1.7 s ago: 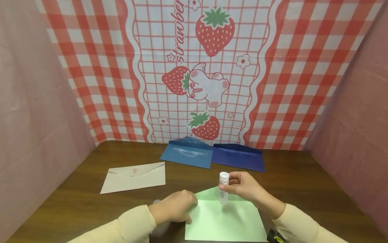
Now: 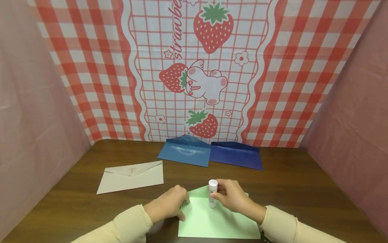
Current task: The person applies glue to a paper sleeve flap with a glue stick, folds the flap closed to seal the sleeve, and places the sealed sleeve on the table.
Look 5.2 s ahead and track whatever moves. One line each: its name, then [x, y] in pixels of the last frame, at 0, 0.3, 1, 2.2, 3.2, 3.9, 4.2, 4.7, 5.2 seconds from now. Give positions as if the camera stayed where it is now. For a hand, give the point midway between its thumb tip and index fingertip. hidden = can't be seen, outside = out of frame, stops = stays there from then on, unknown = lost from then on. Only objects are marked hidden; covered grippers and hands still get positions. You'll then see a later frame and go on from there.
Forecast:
white glue stick: [213, 194] [223, 194] [240, 191] [211, 197] [238, 194] [196, 197] [204, 198] [226, 197] [239, 196]
right hand: [213, 190] [223, 190] [238, 188] [211, 194] [234, 190] [197, 195] [204, 197] [226, 194] [238, 193]

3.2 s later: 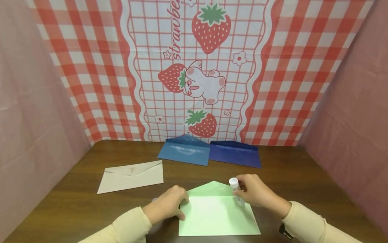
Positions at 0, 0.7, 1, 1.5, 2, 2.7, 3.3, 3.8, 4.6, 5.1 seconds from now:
white glue stick: [237, 192] [196, 195] [203, 196] [226, 195] [238, 194] [238, 179] [227, 177] [226, 183] [224, 205] [224, 204]
left hand: [190, 211] [190, 209] [190, 209] [190, 210] [191, 210] [192, 213] [189, 233] [187, 235] [206, 211] [207, 203]
right hand: [234, 188] [197, 194] [203, 195] [226, 192] [237, 191] [234, 174] [222, 173] [221, 179] [221, 202] [220, 202]

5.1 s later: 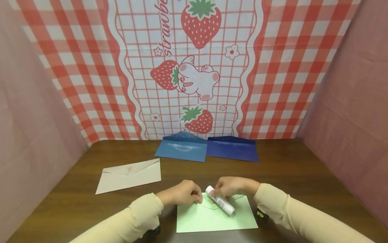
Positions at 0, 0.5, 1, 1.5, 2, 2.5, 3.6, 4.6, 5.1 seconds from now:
white glue stick: [220, 200] [215, 207] [225, 200] [226, 201] [229, 200] [232, 193] [245, 191] stops
light green envelope: [216, 213] [216, 212] [216, 212] [216, 212] [216, 212] [214, 210] [179, 162] [128, 174] [123, 177]
left hand: [203, 199] [201, 195] [202, 199] [209, 203] [209, 198] [196, 200] [163, 157] [129, 158] [178, 159]
right hand: [217, 198] [213, 204] [223, 198] [223, 198] [227, 199] [228, 189] [238, 185] stops

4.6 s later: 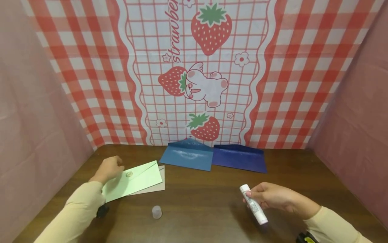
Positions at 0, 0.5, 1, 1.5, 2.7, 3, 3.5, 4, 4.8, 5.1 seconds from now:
white glue stick: [253, 205] [254, 204] [254, 205] [252, 204] [211, 194] [200, 195] [196, 195] [198, 195] [225, 195] [232, 193]
teal blue envelope: [187, 156] [189, 155] [197, 160] [207, 180] [218, 215] [215, 212] stops
left hand: [133, 163] [183, 166] [195, 175] [203, 198] [196, 217] [195, 216] stops
right hand: [247, 197] [247, 197] [247, 198] [246, 197] [211, 191] [199, 194] [197, 192] [198, 191] [224, 192] [229, 189]

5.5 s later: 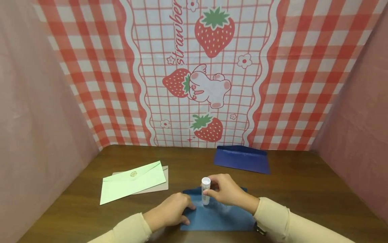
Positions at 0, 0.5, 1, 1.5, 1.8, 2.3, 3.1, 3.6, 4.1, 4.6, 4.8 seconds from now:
white glue stick: [206, 191] [209, 193] [224, 193] [235, 193] [224, 195] [202, 195] [225, 194] [237, 193] [242, 187] [230, 174] [226, 180]
left hand: [196, 216] [197, 217] [197, 217] [197, 217] [197, 217] [196, 218] [196, 216] [196, 216] [196, 221] [199, 228] [199, 228]
right hand: [206, 189] [209, 191] [223, 191] [234, 192] [224, 193] [203, 194] [224, 191] [236, 190] [239, 182] [228, 166] [223, 172]

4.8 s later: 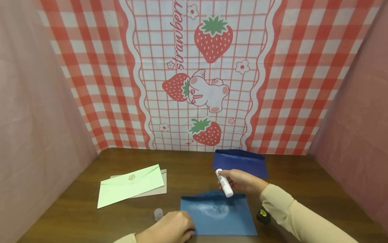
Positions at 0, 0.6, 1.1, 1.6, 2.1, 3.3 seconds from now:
white glue stick: [224, 183] [223, 204] [222, 204] [218, 206] [221, 202] [242, 197]
left hand: [197, 231] [201, 223] [209, 205] [210, 204] [205, 203] [203, 204]
right hand: [221, 175] [218, 198] [218, 199] [214, 201] [216, 197] [236, 192]

